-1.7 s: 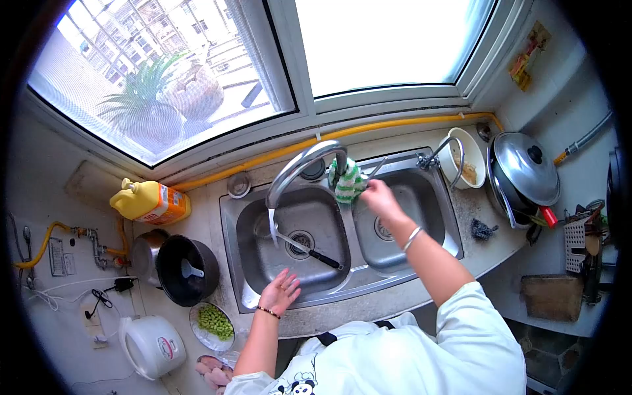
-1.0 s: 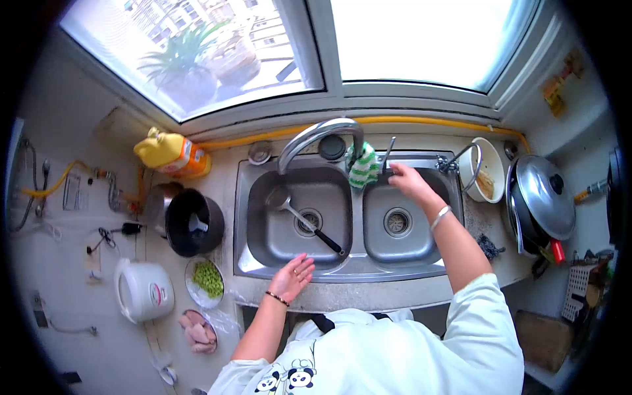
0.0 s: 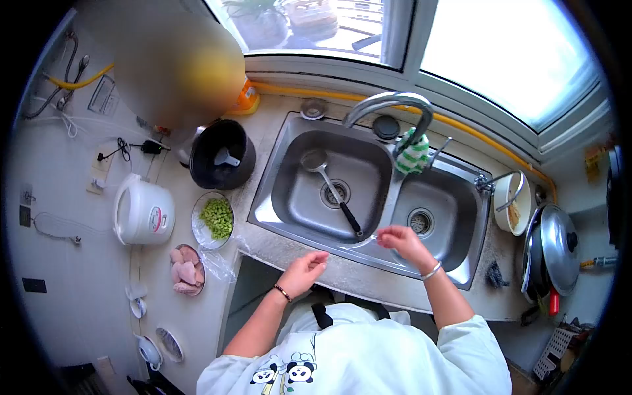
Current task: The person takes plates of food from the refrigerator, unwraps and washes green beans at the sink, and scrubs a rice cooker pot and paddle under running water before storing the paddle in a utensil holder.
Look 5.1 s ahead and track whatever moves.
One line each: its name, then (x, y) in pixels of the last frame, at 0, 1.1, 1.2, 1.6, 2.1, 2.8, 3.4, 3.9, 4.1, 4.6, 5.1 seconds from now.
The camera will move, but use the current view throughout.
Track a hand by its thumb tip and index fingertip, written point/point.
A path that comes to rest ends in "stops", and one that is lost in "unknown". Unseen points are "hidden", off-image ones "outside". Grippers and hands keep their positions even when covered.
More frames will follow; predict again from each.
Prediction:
metal spatula with black handle: (332, 190) (378, 213) (396, 238) (355, 220) (335, 200) (332, 153) (325, 142) (329, 183) (326, 195) (317, 194) (312, 187)
left hand: (323, 267)/(326, 256) (275, 271)/(282, 265) (278, 266)/(286, 262) (325, 248)/(339, 262) (327, 213)/(332, 222) (335, 138)/(343, 148) (333, 127)/(332, 128) (324, 180)/(333, 189) (316, 199)/(327, 208) (316, 225)/(321, 230) (312, 230)/(312, 228)
right hand: (383, 239)/(379, 234) (390, 254)/(384, 252) (398, 278)/(391, 276) (346, 246)/(335, 247) (405, 173)/(405, 174) (442, 199)/(441, 186) (438, 221)/(440, 212) (429, 220)/(434, 207) (422, 232)/(421, 229) (386, 198)/(380, 204) (328, 137)/(322, 128)

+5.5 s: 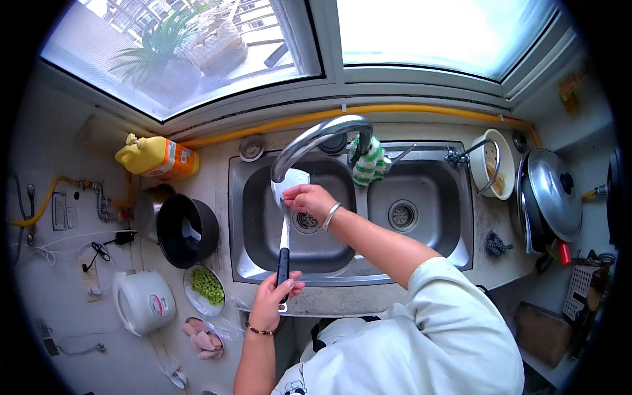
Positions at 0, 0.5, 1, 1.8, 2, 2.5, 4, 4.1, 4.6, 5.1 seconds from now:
metal spatula with black handle: (285, 237) (292, 193) (280, 230) (303, 270) (312, 260) (422, 279) (417, 222) stops
black rice cooker inner pot: (187, 231) (187, 231) (187, 231) (187, 231) (187, 231) (187, 231) (277, 241) (307, 250) (349, 249) (364, 241)
light blue rice paddle: (190, 230) (190, 230) (190, 230) (190, 230) (190, 230) (190, 230) (287, 245) (317, 252) (350, 253) (362, 251)
tan loofah sponge: (496, 178) (496, 178) (496, 178) (496, 178) (496, 178) (496, 178) (484, 181) (484, 178) (505, 188) (379, 234)
chrome faucet lever: (403, 154) (403, 154) (400, 144) (393, 145) stops
left hand: (290, 280)/(295, 275) (256, 224)/(261, 205) (256, 266)/(252, 253) (301, 296)/(309, 302) (289, 295)/(301, 299) (212, 251)/(226, 248) (268, 280)/(273, 276) (289, 285)/(294, 279) (316, 270)/(317, 268) (367, 269)/(356, 245)
right hand: (292, 201)/(283, 196) (350, 182)/(342, 180) (384, 156)/(399, 140) (298, 278)/(303, 286) (315, 270)/(315, 275) (417, 295)/(412, 291) (484, 179)/(488, 163) (484, 181)/(487, 165) (506, 195)/(520, 183) (393, 243)/(394, 216)

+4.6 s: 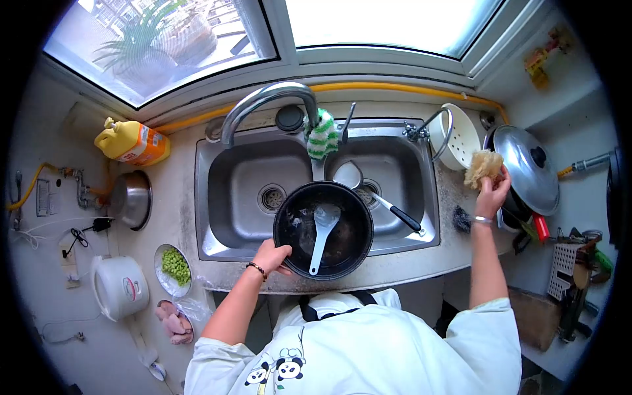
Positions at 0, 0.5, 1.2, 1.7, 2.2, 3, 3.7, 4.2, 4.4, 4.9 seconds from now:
black rice cooker inner pot: (323, 230) (338, 223) stops
light blue rice paddle: (322, 234) (333, 233) (325, 247) (320, 247) (330, 244) (328, 222) (326, 251) (293, 200) (296, 194) (305, 187)
tan loofah sponge: (483, 169) (346, 217) (328, 225) (326, 210) (338, 213) (331, 241) (337, 226) (336, 239) hidden hidden
left hand: (290, 252)/(291, 250) (341, 250)/(329, 225) (322, 259)/(327, 248) (315, 255)/(323, 246) (314, 255)/(324, 240) (314, 247)/(309, 235) (318, 263)/(317, 251) (300, 235)/(285, 223) (303, 228)/(290, 212) (301, 227)/(294, 213)
right hand: (484, 176)/(499, 164) (365, 223)/(364, 195) (335, 228)/(333, 223) (336, 209)/(337, 206) (343, 215)/(346, 210) (331, 250)/(327, 236) (345, 232)/(342, 215) (345, 241)/(340, 230) (331, 248)/(325, 240) (338, 211)/(339, 210)

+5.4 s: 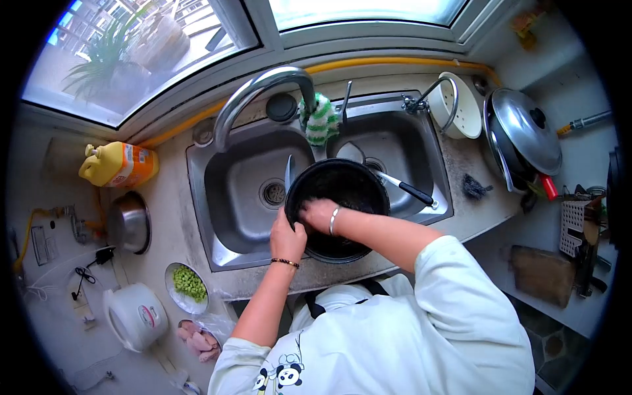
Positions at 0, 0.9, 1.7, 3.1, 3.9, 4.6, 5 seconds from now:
black rice cooker inner pot: (337, 210) (341, 203) (345, 209) (340, 207) (224, 200) (170, 179) (175, 225)
light blue rice paddle: (288, 178) (289, 172) (295, 177) (292, 190) (182, 166) (135, 170) (156, 189)
tan loofah sponge: hidden (316, 188) (312, 194) (340, 219) (354, 206) (349, 210) (284, 204)
left hand: (297, 221)/(289, 204) (298, 217)/(289, 197) (296, 208)/(298, 208) (307, 228)/(307, 225) (191, 213)/(177, 186) (150, 227)/(127, 194) (193, 266)/(191, 262)
right hand: (312, 219)/(305, 213) (321, 188)/(319, 182) (312, 194)/(317, 185) (349, 218)/(346, 209) (358, 202)/(356, 200) (351, 207)/(348, 202) (290, 199)/(287, 194)

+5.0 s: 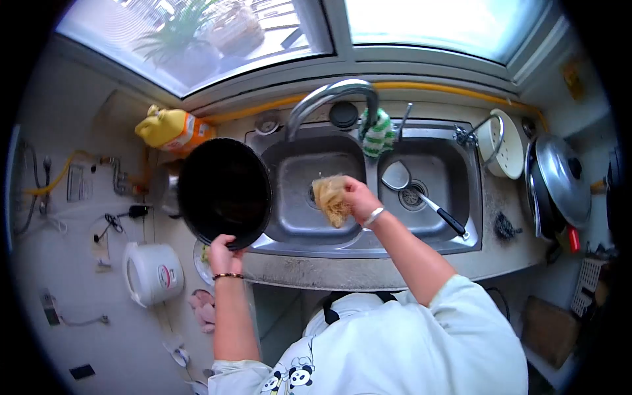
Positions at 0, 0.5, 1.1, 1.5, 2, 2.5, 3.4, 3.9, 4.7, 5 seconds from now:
black rice cooker inner pot: (224, 194) (266, 213) (290, 192) (319, 206) (318, 227) (313, 219) (309, 222) (308, 225) (263, 192) (240, 181)
light blue rice paddle: (217, 156) (233, 180) (248, 203) (280, 193) (280, 208) (276, 205) (266, 207) (264, 202) (213, 181) (185, 175)
tan loofah sponge: (331, 198) (394, 132) (389, 160) (344, 186) (300, 211) hidden hidden hidden (370, 202) (410, 187)
left hand: (230, 236)/(229, 232) (272, 246)/(274, 242) (287, 229)/(277, 216) (311, 228)/(283, 214) (307, 238)/(284, 223) (306, 233)/(281, 221) (296, 241)/(272, 225) (289, 239)/(268, 220) (248, 224)/(218, 204) (216, 226)/(187, 198)
right hand: (337, 195)/(336, 191) (414, 127)/(410, 112) (407, 157)/(401, 138) (328, 169)/(330, 163) (326, 200)/(323, 197) (316, 226)/(316, 215) (312, 237)/(305, 233) (334, 209)/(325, 201) (372, 200)/(369, 184) (409, 190)/(406, 178)

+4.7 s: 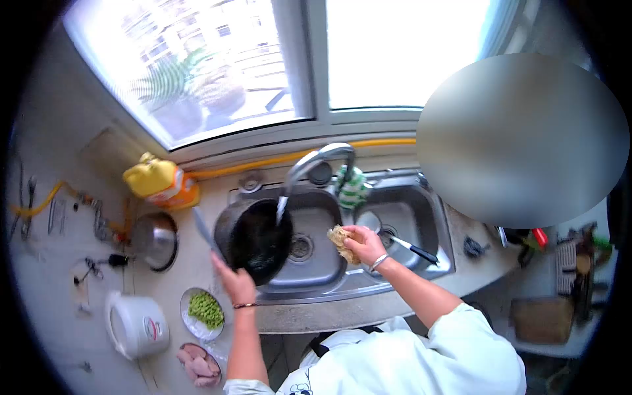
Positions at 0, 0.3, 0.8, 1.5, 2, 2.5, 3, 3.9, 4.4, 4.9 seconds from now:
black rice cooker inner pot: (254, 240) (231, 231) (193, 229) (254, 261) (285, 283) (305, 276) (253, 275) (197, 250) stops
light blue rice paddle: (205, 232) (184, 224) (143, 246) hidden hidden hidden (340, 252) (304, 250) (274, 220) (285, 209)
tan loofah sponge: (344, 243) (367, 229) (433, 219) (470, 224) stops
left hand: (238, 271)/(210, 253) (211, 271)/(187, 244) (178, 282)/(151, 265) (244, 299)/(240, 291) (270, 319)/(271, 303) (292, 318)/(300, 306) (246, 314)/(248, 312) (310, 263)/(318, 263) (274, 212)/(277, 209) (277, 207)/(281, 201)
right hand: (345, 243)/(341, 230) (376, 231)/(372, 221) (441, 225)/(437, 225) (373, 197)/(385, 178) (364, 206)/(363, 196) (317, 264)/(310, 268) (342, 235)/(338, 239) (313, 247)/(308, 239) (388, 178)/(381, 167) (386, 191)/(382, 171)

